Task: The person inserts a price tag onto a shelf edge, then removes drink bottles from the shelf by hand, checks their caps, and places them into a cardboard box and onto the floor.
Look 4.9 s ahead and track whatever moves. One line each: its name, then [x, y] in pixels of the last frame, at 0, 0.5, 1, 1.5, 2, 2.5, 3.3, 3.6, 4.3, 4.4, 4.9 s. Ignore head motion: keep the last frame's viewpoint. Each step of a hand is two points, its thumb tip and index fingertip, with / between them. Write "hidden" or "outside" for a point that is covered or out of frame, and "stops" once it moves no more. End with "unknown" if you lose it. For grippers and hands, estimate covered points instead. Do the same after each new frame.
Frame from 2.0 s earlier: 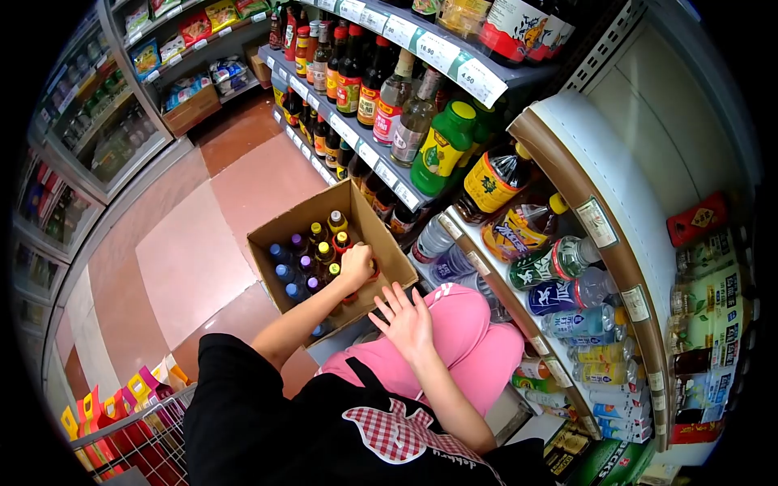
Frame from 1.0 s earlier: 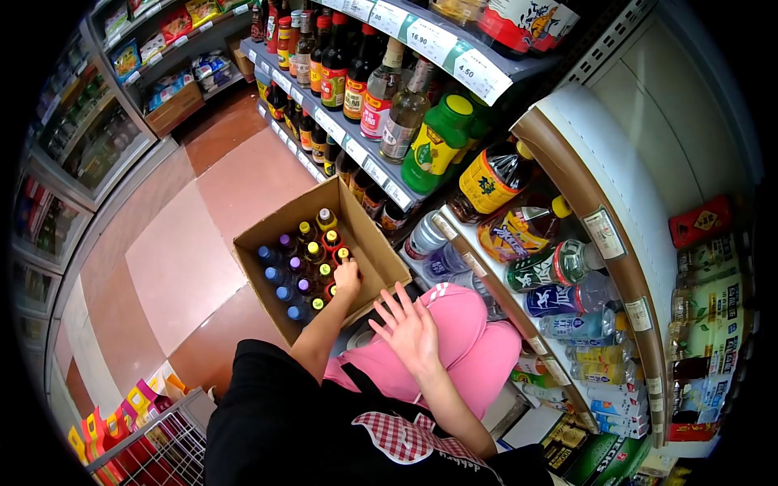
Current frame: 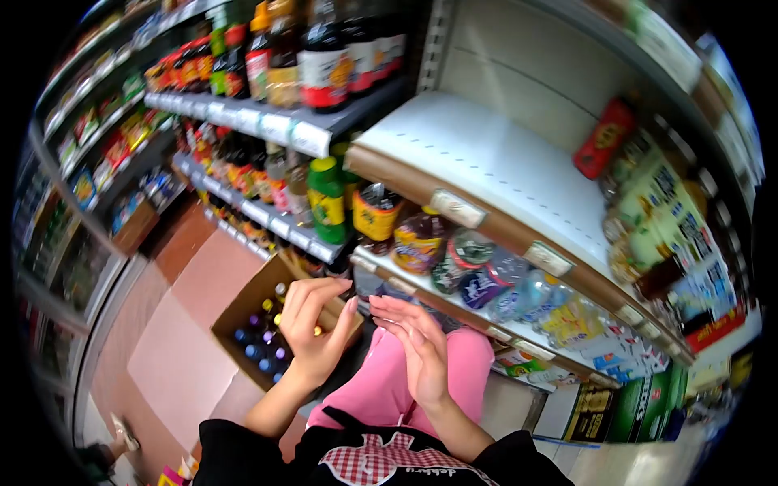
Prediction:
red-labelled drink bottle with yellow cap: [604, 140] [604, 140] [603, 139] [600, 139] [615, 150] [631, 191] [635, 242] [483, 319] [296, 316] [301, 319] [322, 333]
left hand: [349, 300]/[342, 288] [612, 216]/[612, 193] [633, 109]/[632, 91] [641, 105]/[636, 82] [629, 131]/[626, 112] [637, 196]/[640, 171] [585, 329]/[640, 306] [459, 393]/[493, 407] [301, 309]/[288, 300] [306, 311]/[293, 305] [327, 329]/[313, 326]
right hand: [412, 328]/[384, 298] [614, 358]/[614, 306] [627, 292]/[632, 254] [618, 287]/[625, 248] [646, 287]/[639, 232] [654, 247]/[633, 205] [634, 315]/[591, 239] [565, 356]/[463, 277] [350, 317]/[320, 322] [357, 321]/[328, 321] [377, 333]/[355, 323]

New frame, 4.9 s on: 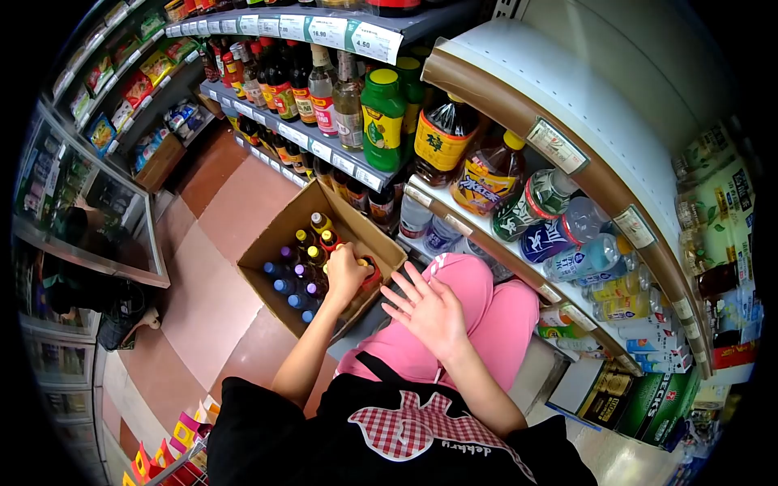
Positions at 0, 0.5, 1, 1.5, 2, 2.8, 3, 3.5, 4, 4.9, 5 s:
red-labelled drink bottle with yellow cap: [365, 272] [368, 283] stops
yellow-green oolong tea bottle with white cap: [717, 241] [717, 241] [717, 241] [717, 241] [717, 241] [717, 241] [717, 241] [718, 215] [729, 240] [694, 268] [690, 270]
left hand: [368, 267]/[353, 263] [373, 281]/[361, 274] [374, 287]/[362, 282] [377, 286]/[363, 283] [382, 252]/[379, 251] [679, 337]/[698, 318] [741, 299]/[751, 276] unknown
right hand: [432, 279]/[405, 264] [440, 277]/[415, 263] [425, 279]/[400, 267] [423, 279]/[396, 268] [436, 281]/[407, 262] [674, 403]/[699, 337] [689, 413]/[714, 357] [689, 416]/[716, 375] [694, 418]/[717, 363] [704, 366]/[711, 307] [704, 373]/[709, 303]

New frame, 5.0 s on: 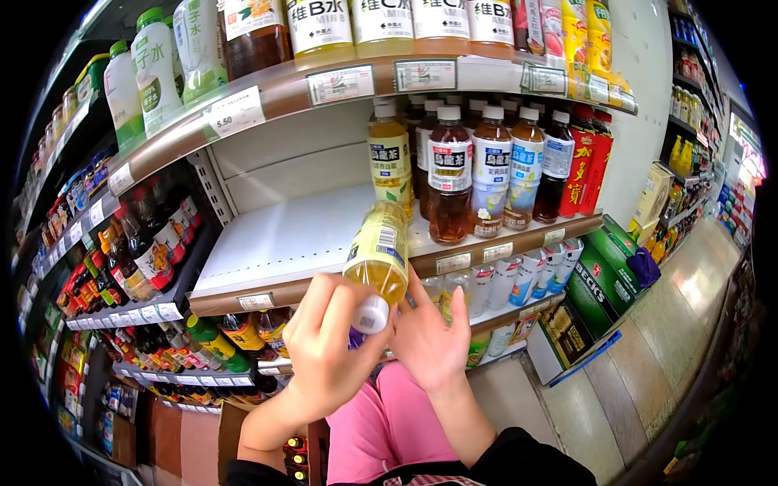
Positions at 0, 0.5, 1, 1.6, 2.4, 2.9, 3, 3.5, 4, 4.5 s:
yellow-green oolong tea bottle with white cap: [378, 261] [267, 346] [226, 400] [233, 407] [249, 416] [259, 418] [261, 419] [272, 423] [274, 421] [258, 415]
left hand: [382, 308]/[366, 295] [292, 412]/[257, 413] [231, 411]/[213, 408] [224, 402]/[215, 402] [240, 413]/[234, 415] [250, 414]/[246, 418] [255, 415]/[251, 420] [267, 419]/[260, 420] [273, 422]/[266, 419] [265, 412]/[256, 409]
right hand: [463, 284]/[401, 259] [359, 356]/[287, 331] [274, 392]/[240, 398] [272, 403]/[258, 409] [289, 404]/[275, 408] [293, 405]/[281, 409] unknown

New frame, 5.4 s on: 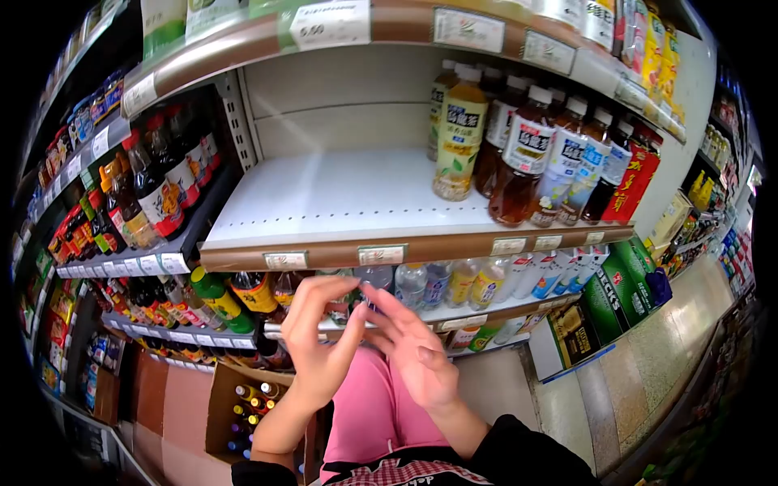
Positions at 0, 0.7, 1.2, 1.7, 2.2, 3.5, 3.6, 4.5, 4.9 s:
yellow-green oolong tea bottle with white cap: [459, 136] [456, 138] [456, 140] [444, 190] [406, 213] [255, 397] [257, 393] [282, 393] [287, 391]
left hand: [360, 305]/[353, 286] [484, 91]/[459, 73] [482, 93]/[460, 75] [471, 195]/[446, 175] [425, 263]/[409, 257] [244, 384]/[231, 384] [247, 383]/[235, 383] [278, 388]/[267, 389] [286, 392]/[277, 387]
right hand: [425, 350]/[378, 291] [520, 315]/[498, 278] [491, 325]/[487, 285] [496, 256]/[463, 220] [504, 279]/[428, 232] [296, 400]/[296, 417] [303, 398]/[309, 417] [302, 409]/[294, 397] [303, 409]/[296, 398]

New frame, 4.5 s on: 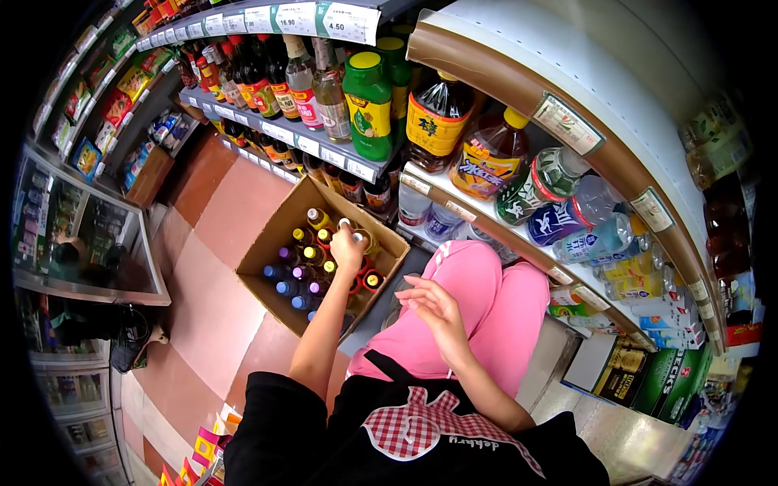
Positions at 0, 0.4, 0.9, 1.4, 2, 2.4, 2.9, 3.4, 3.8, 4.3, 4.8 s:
yellow-green oolong tea bottle with white cap: [717, 158] [717, 158] [717, 158] [717, 158] [717, 158] [717, 158] [721, 146] [708, 135] [738, 172] [720, 218] [722, 247]
left hand: [364, 237]/[351, 232] [365, 242]/[359, 233] [369, 242]/[364, 234] [370, 243]/[361, 231] [473, 254]/[472, 242] [687, 308]/[705, 290] unknown

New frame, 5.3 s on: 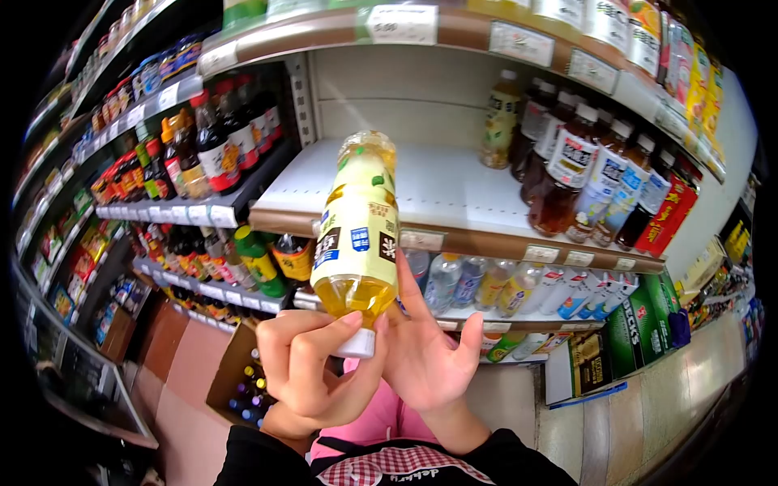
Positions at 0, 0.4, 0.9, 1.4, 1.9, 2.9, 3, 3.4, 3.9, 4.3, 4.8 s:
yellow-green oolong tea bottle with white cap: [359, 237] [245, 313] [258, 346] [294, 359] [306, 366] [324, 375] [324, 375] [314, 368] hidden hidden hidden
left hand: [368, 327]/[353, 317] [263, 355]/[239, 353] [256, 340]/[242, 339] [286, 353]/[276, 352] [304, 364]/[296, 365] [326, 370]/[323, 372] [325, 369]/[323, 372] [309, 353]/[312, 353] [325, 327]/[331, 312] [449, 293]/[458, 268] [515, 115]/[492, 93]
right hand: [487, 309]/[389, 253] [331, 322]/[267, 315] [304, 334]/[274, 345] [336, 346]/[317, 344] [322, 357]/[308, 355] [321, 359]/[311, 357] [321, 360]/[311, 358] [324, 356]/[312, 352] [371, 335]/[353, 312] [500, 322]/[477, 274] [559, 329]/[539, 280]

